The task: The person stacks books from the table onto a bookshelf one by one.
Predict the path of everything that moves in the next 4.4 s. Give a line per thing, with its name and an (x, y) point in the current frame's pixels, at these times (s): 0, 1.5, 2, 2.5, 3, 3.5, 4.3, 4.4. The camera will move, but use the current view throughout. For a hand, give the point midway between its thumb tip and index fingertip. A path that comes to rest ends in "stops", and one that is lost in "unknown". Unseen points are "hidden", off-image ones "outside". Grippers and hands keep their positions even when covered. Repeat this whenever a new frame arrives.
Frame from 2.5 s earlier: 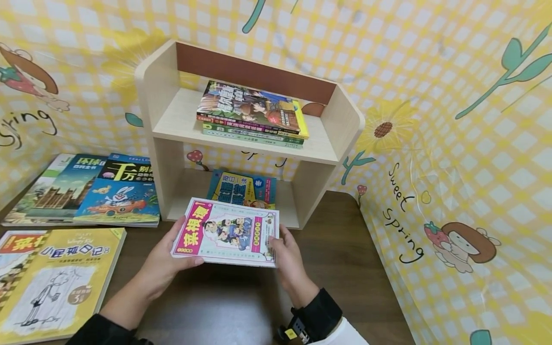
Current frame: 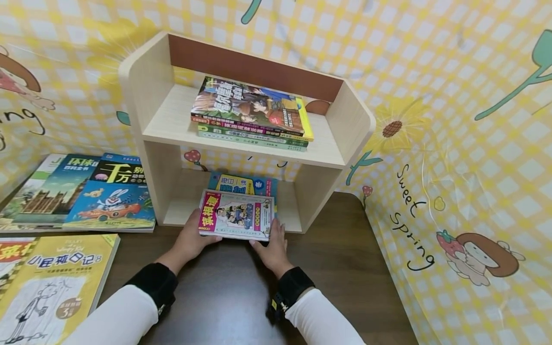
white comic book with pink title band: (236, 215) (242, 199) stops
left hand: (207, 219) (212, 206) (211, 204) (213, 203) (211, 206) (183, 233) (94, 204) (93, 204)

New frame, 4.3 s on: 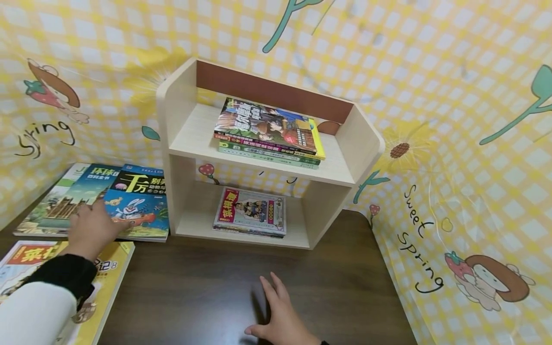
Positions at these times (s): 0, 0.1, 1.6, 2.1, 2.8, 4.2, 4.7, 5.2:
blue book with cartoon rabbit cover: (138, 201) (138, 201) (138, 198) (102, 200) (134, 270) (238, 275) (222, 313) (224, 327)
left hand: (115, 210) (114, 210) (103, 208) (58, 223) (86, 298) (201, 295) (152, 272) (173, 288)
right hand: (245, 298) (245, 303) (252, 308) (254, 309) (238, 281) (268, 274) (259, 292) (261, 299)

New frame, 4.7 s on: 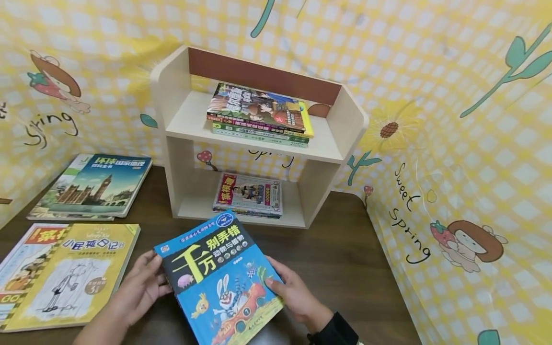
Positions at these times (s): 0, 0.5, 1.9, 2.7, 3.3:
blue book with cartoon rabbit cover: (220, 282) (222, 294) (232, 251) (246, 172) (257, 128)
left hand: (155, 249) (175, 263) (176, 254) (186, 185) (201, 132)
right hand: (255, 265) (257, 271) (288, 222) (299, 195) (301, 155)

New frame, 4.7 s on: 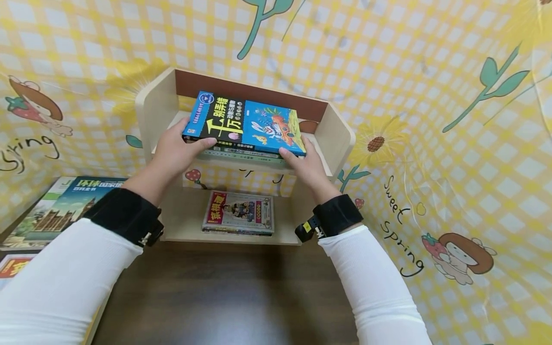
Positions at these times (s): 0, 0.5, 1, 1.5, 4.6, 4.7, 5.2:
yellow Diary of a Wimpy Kid book: hidden hidden hidden (93, 312) hidden (119, 295) (197, 298)
right hand: (279, 139) (281, 137) (283, 137) (283, 158) (247, 280) (246, 279) (229, 274)

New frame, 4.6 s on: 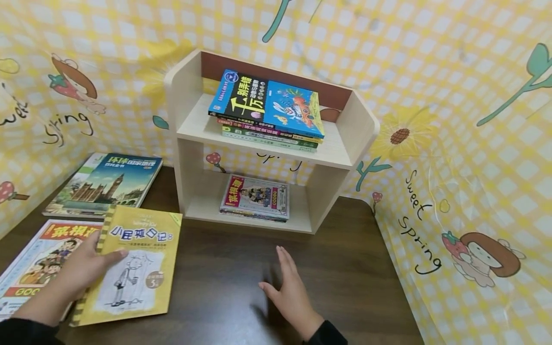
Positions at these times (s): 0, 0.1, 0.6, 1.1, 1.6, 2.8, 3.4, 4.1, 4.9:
yellow Diary of a Wimpy Kid book: hidden (144, 265) (213, 275) (230, 262) (232, 261) (241, 273) (243, 262) (239, 234) (245, 227)
right hand: (261, 263) (260, 261) (244, 255) (250, 258) (257, 252) (264, 251) (275, 233) (265, 238) (265, 237)

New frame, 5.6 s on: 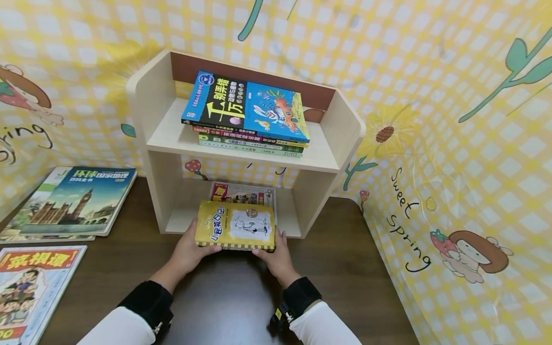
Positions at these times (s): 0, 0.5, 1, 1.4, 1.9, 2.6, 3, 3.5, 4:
yellow Diary of a Wimpy Kid book: (236, 224) (239, 217) (243, 208) (244, 204) stops
left hand: (205, 227) (210, 222) (216, 215) (216, 211) (216, 208) (216, 205) (212, 208) (197, 224) (164, 239)
right hand: (255, 236) (259, 230) (262, 224) (259, 219) (260, 215) (260, 214) (262, 220) (259, 242) (242, 269)

